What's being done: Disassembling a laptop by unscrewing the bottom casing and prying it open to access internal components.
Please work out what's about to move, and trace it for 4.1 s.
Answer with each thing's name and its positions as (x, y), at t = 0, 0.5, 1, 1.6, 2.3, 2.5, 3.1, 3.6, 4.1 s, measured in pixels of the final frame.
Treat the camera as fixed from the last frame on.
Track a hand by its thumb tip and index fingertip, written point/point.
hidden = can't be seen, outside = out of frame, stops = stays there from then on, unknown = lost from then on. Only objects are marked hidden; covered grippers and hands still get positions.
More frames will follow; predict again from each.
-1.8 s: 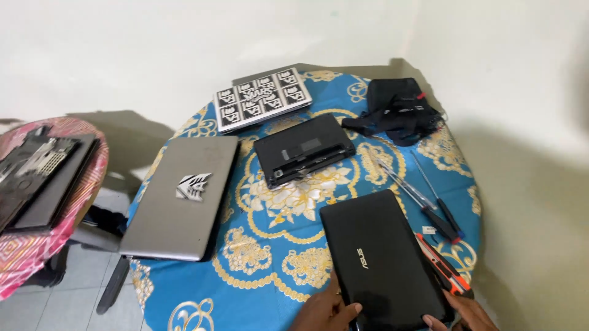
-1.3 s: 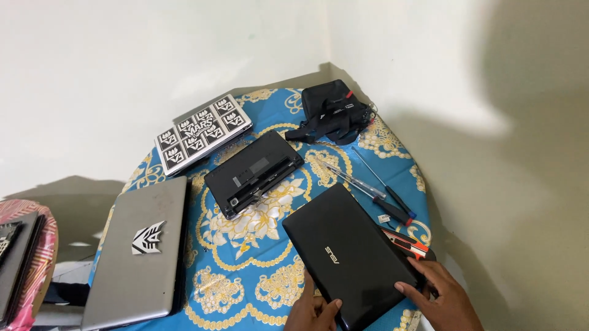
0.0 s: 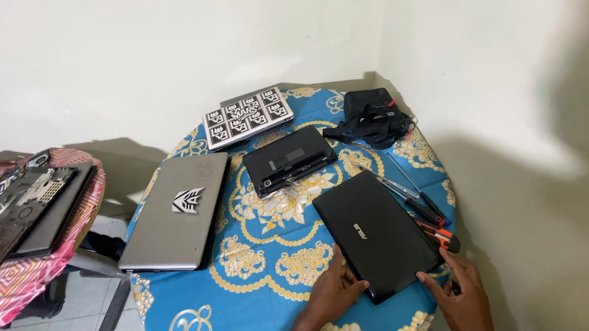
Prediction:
bunch of tools with orange cutter and screwdrivers: (423, 215) (423, 215) (423, 215) (426, 210) (419, 199) (417, 198) (407, 186) (415, 183) (442, 185)
left hand: (366, 283)/(334, 240) (370, 270)/(335, 232) (367, 272)/(332, 237) (366, 271)/(333, 236) (366, 270)/(333, 236) (366, 272)/(333, 238) (366, 272)/(335, 237) (365, 272)/(333, 237) (370, 270)/(337, 230)
right hand: (420, 274)/(440, 248) (420, 258)/(444, 237) (431, 235)/(438, 201) (426, 224)/(430, 197) (423, 222)/(427, 192) (408, 213)/(411, 171) (405, 198)/(412, 168) (408, 195)/(418, 178) (427, 186)/(444, 183)

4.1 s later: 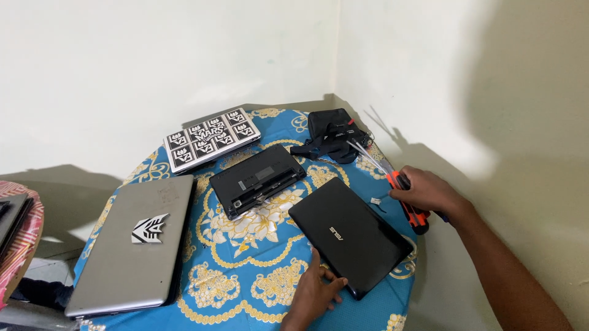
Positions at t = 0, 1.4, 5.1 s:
black ASUS laptop: (351, 236) (368, 199) (366, 205)
bunch of tools with orange cutter and screwdrivers: (401, 191) (374, 255) (355, 252)
left hand: (346, 279)/(311, 243) (354, 248)/(337, 222) unknown
right hand: (389, 194)/(402, 190) (370, 254)/(385, 253) (433, 292)/(416, 290)

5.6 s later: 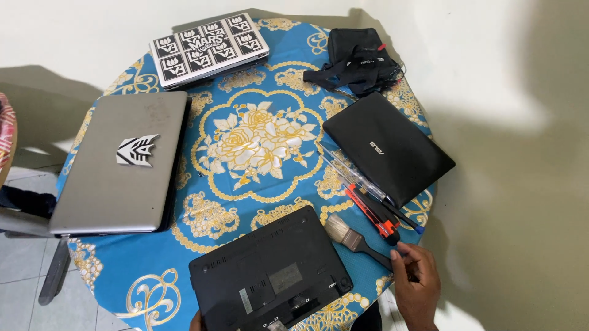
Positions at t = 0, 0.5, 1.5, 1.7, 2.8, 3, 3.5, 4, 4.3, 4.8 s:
long black screwdriver with blue cap: (394, 209) (394, 209) (401, 280) (345, 287) (324, 286) (326, 285) (289, 300) outside outside outside
paintbrush with black handle: (361, 245) (348, 247) stops
right hand: (394, 255)/(398, 245) (421, 239)/(436, 227) (444, 291)/(419, 270) (367, 281)/(361, 281) (335, 287)/(335, 274) (336, 285)/(337, 273) (272, 311)/(262, 305) outside outside outside

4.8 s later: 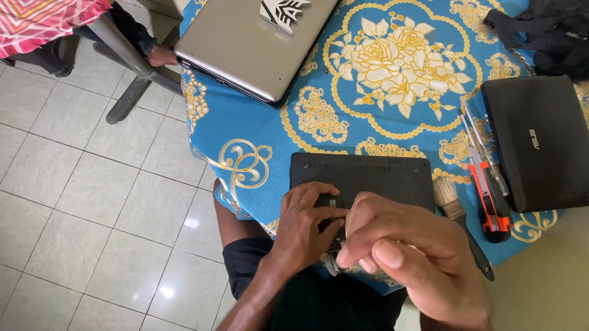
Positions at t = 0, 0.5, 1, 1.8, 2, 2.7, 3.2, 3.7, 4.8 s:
long black screwdriver with blue cap: (377, 245) (401, 221) (406, 232) (442, 234) (426, 206) (374, 227) (389, 227) (388, 220) (359, 233)
right hand: (380, 248)/(345, 266) (443, 230)/(400, 233) (445, 227)/(400, 242) (534, 255)/(457, 250) (469, 203)/(429, 228) (401, 230)/(370, 250) (453, 236)/(424, 249) (448, 240)/(430, 230) (437, 248)/(439, 258)

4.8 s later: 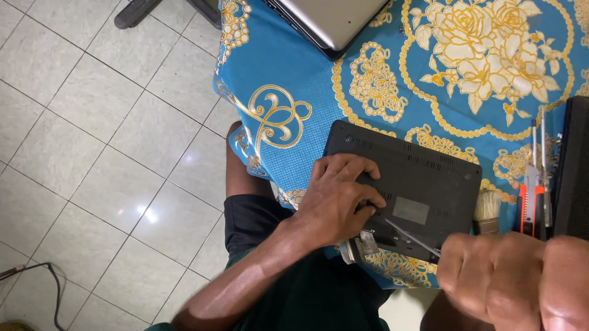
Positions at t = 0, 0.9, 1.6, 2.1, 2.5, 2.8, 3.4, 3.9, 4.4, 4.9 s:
black netbook with empty battery bay: (400, 191) (397, 191) (400, 192) (403, 193) (402, 193) (402, 192) (410, 199) stops
long black screwdriver with blue cap: (438, 254) (517, 263) (518, 270) (507, 268) (528, 268) (520, 264) (541, 304) (553, 291) (541, 303) (535, 289)
left hand: (372, 206)/(381, 205) (367, 209)/(389, 212) (371, 205)/(390, 213) (373, 208)/(390, 213) (378, 208)/(390, 213) (374, 207)/(390, 213) (376, 201)/(397, 198) (368, 182)/(386, 166) (358, 194)/(394, 172) (342, 199)/(390, 169)
right hand: outside/(558, 325) outside/(505, 261) outside/(519, 318) outside/(519, 315) outside/(548, 289) outside/(523, 323) outside outside/(526, 306) outside/(484, 306) outside/(491, 299)

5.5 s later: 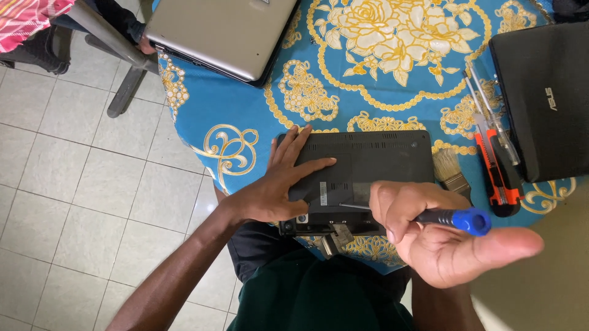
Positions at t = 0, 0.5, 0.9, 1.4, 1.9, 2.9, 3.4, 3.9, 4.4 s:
long black screwdriver with blue cap: (423, 216) (412, 215) (375, 223) (332, 221) (342, 222) (448, 220) (418, 235) (396, 285) (397, 283)
left hand: (306, 205)/(334, 162) (305, 202)/(332, 166) (334, 206)/(348, 196) (334, 204)/(348, 199) (334, 201)/(348, 199) (333, 208)/(340, 155) (339, 207)/(344, 156) (332, 203)/(345, 155) (334, 200)/(345, 154)
right hand: (527, 245)/(393, 236) (479, 219)/(427, 223) (419, 241)/(383, 272) (352, 222)/(319, 266) (364, 226)/(338, 274) outside/(489, 254) (412, 233)/(387, 205) (374, 232)/(354, 199) (382, 231)/(355, 204)

